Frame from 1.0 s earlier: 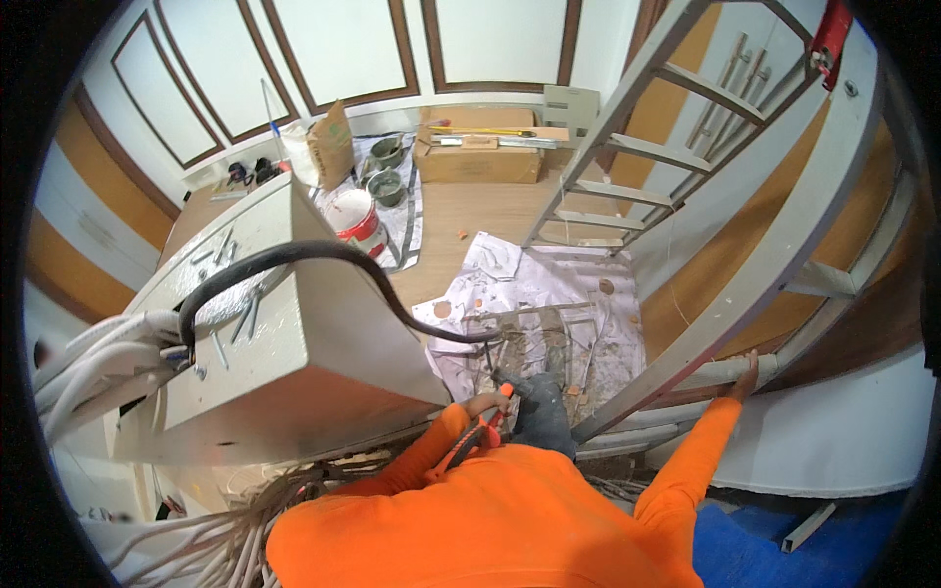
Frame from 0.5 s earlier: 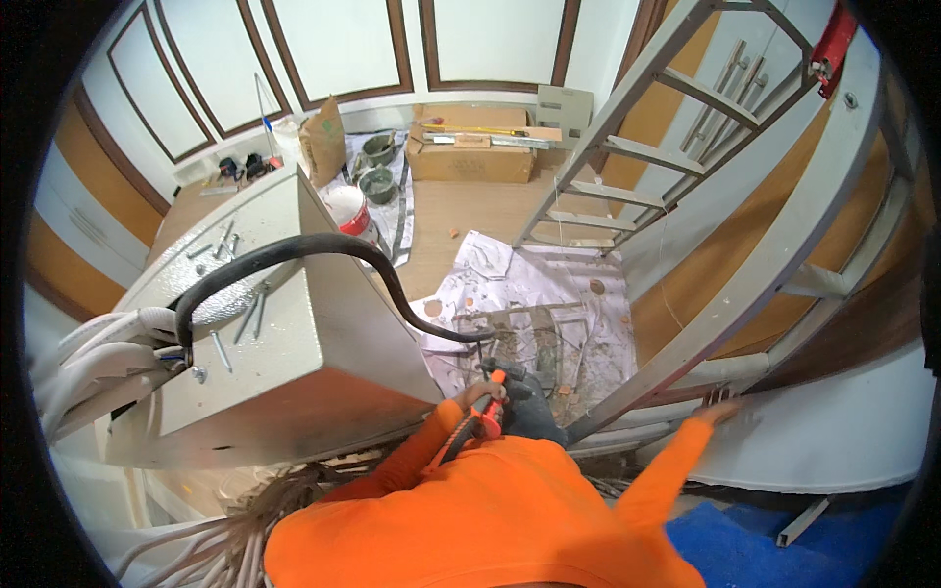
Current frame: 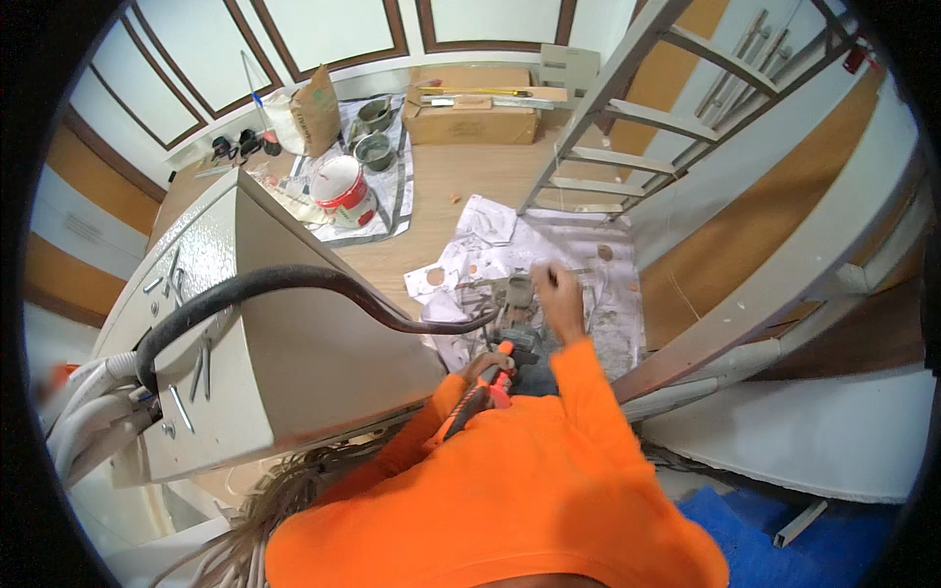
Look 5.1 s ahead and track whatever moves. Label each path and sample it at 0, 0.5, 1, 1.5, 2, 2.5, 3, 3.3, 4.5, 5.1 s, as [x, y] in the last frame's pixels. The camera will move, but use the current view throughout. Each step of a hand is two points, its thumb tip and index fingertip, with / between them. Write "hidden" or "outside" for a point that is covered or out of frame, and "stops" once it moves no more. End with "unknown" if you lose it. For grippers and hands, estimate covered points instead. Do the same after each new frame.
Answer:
hammer with orange and black handle: [484, 384] [492, 344] [449, 282] [473, 270] [497, 286] [496, 285] [482, 296] [477, 298] [476, 258] [432, 242]
chisel with orange-red hand guard: [500, 394] [500, 337] [466, 274] [487, 263] [504, 278] [510, 279] [495, 292] [490, 294] hidden [444, 225]
left hand: [502, 369]/[504, 369] [501, 310]/[501, 314] [443, 263]/[445, 263] [467, 255]/[464, 256] [479, 271]/[485, 274] [483, 267]/[488, 276] [471, 278]/[476, 285] [466, 281]/[471, 287] [468, 249]/[473, 257] [418, 236]/[420, 236]
right hand: [537, 270]/[542, 282] [544, 287]/[549, 293] [543, 272]/[545, 276] [485, 173]/[488, 178] [529, 231]/[533, 234] [526, 204]/[530, 204] [540, 206]/[546, 210] [542, 218]/[548, 221] [460, 210]/[463, 214] [426, 232]/[429, 243]

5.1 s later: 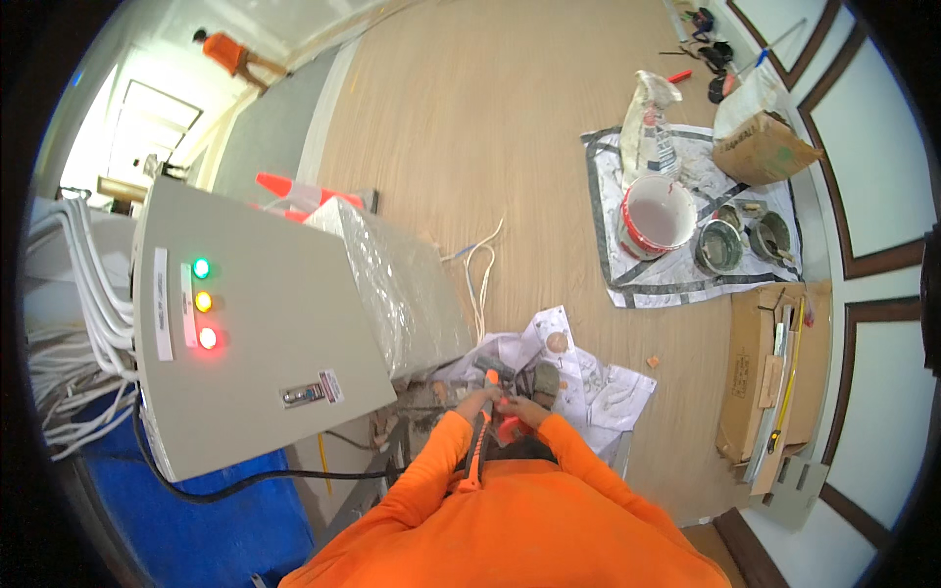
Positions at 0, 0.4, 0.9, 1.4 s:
hammer with orange and black handle: [484, 416] [520, 373] [536, 291] [528, 201]
chisel with orange-red hand guard: [509, 426] [561, 418] [561, 319] [561, 202]
left hand: [497, 398]/[501, 397] [535, 354]/[536, 353] [548, 272]/[550, 279] [518, 238]/[526, 243]
right hand: [499, 408]/[495, 404] [557, 402]/[550, 402] [559, 286]/[530, 281] [553, 181]/[532, 185]

